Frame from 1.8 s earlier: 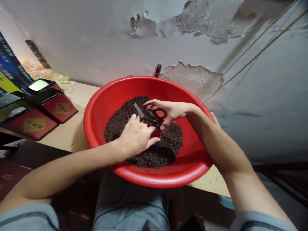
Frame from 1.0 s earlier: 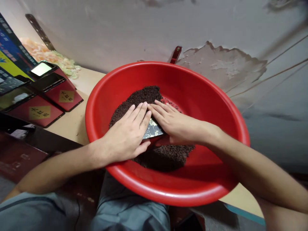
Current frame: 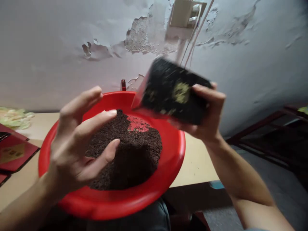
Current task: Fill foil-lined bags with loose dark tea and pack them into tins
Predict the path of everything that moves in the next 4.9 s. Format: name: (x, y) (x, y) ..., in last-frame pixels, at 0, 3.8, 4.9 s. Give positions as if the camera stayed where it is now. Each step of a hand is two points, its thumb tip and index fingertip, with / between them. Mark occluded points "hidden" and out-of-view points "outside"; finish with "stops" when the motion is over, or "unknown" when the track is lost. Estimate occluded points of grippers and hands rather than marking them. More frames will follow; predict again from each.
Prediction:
red tea tin: (168, 95) (180, 104) (180, 104)
black tin lid with gold emblem: (178, 92) (183, 98) (183, 98)
red tea tin: (12, 151) (115, 112) (138, 116)
black tin lid with gold emblem: outside outside (117, 141)
left hand: (111, 142)/(120, 117) (116, 109)/(114, 105) (113, 149)/(120, 135)
right hand: (166, 124)/(177, 87) (122, 118)/(117, 112) (143, 109)/(139, 107)

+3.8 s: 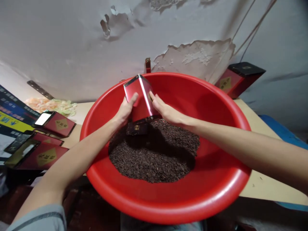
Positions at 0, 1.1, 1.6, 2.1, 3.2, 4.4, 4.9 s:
red tea tin: (140, 99) (165, 103) (162, 107) (159, 111) (140, 138) stops
black tin lid with gold emblem: (137, 129) (140, 130) (130, 125) (119, 131) stops
translucent plastic liner bag: hidden hidden hidden hidden (140, 110) (114, 62) hidden
left hand: (140, 94)/(138, 90) (139, 139)/(145, 124) (129, 127)/(134, 119) (142, 122)/(141, 105) (126, 87)/(144, 93) unknown
right hand: (149, 105)/(142, 99) (172, 93)/(167, 91) unknown

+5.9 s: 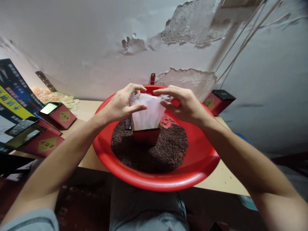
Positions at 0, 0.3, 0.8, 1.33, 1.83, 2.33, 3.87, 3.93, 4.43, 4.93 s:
translucent plastic liner bag: (148, 111) (148, 116) (149, 120) (146, 121) (145, 121) (147, 120) (144, 123) stops
left hand: (151, 107)/(147, 93) (133, 114)/(133, 116) (131, 116)/(128, 118) (128, 127)/(136, 121) (133, 129)/(137, 121) (134, 129)/(140, 121) (125, 130)/(129, 130) (125, 121)/(127, 122) (137, 111)/(137, 111) (135, 111)/(136, 110)
right hand: (160, 102)/(152, 96) (167, 117)/(161, 113) (164, 106)/(167, 115) (162, 130)/(152, 117) (160, 130)/(149, 114) (162, 130)/(149, 122) (159, 128)/(153, 126) (162, 122)/(157, 119) (159, 137)/(156, 133) unknown

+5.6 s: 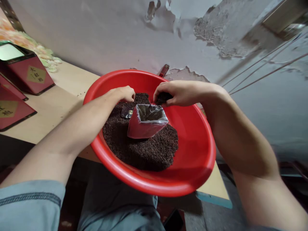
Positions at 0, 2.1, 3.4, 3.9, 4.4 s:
right hand: (160, 106)/(152, 103) (170, 118)/(166, 110) unknown

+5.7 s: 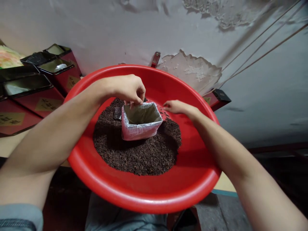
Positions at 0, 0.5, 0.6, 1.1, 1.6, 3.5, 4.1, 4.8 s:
handful of loose dark tea: hidden hidden hidden (169, 98) (158, 92) (163, 94) hidden hidden
left hand: (139, 104)/(141, 105) (142, 104)/(141, 105) (142, 103)/(141, 105) (143, 104)/(141, 106) (137, 104)/(141, 107) (140, 115)/(139, 117) (136, 113)/(137, 115) (137, 109)/(136, 110)

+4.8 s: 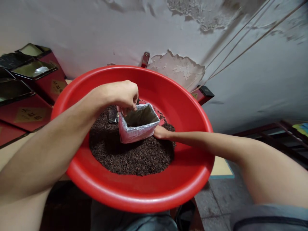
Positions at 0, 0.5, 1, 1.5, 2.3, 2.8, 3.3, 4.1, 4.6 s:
handful of loose dark tea: hidden (164, 111) (150, 95) hidden hidden (166, 115) (158, 90) hidden hidden
left hand: (134, 112)/(132, 112) (133, 111)/(131, 111) (132, 109)/(135, 110) (135, 109)/(133, 111) (137, 109)/(133, 110) (138, 113)/(137, 112) (135, 112)/(136, 112) (137, 107)/(135, 106) (136, 110)/(136, 106)

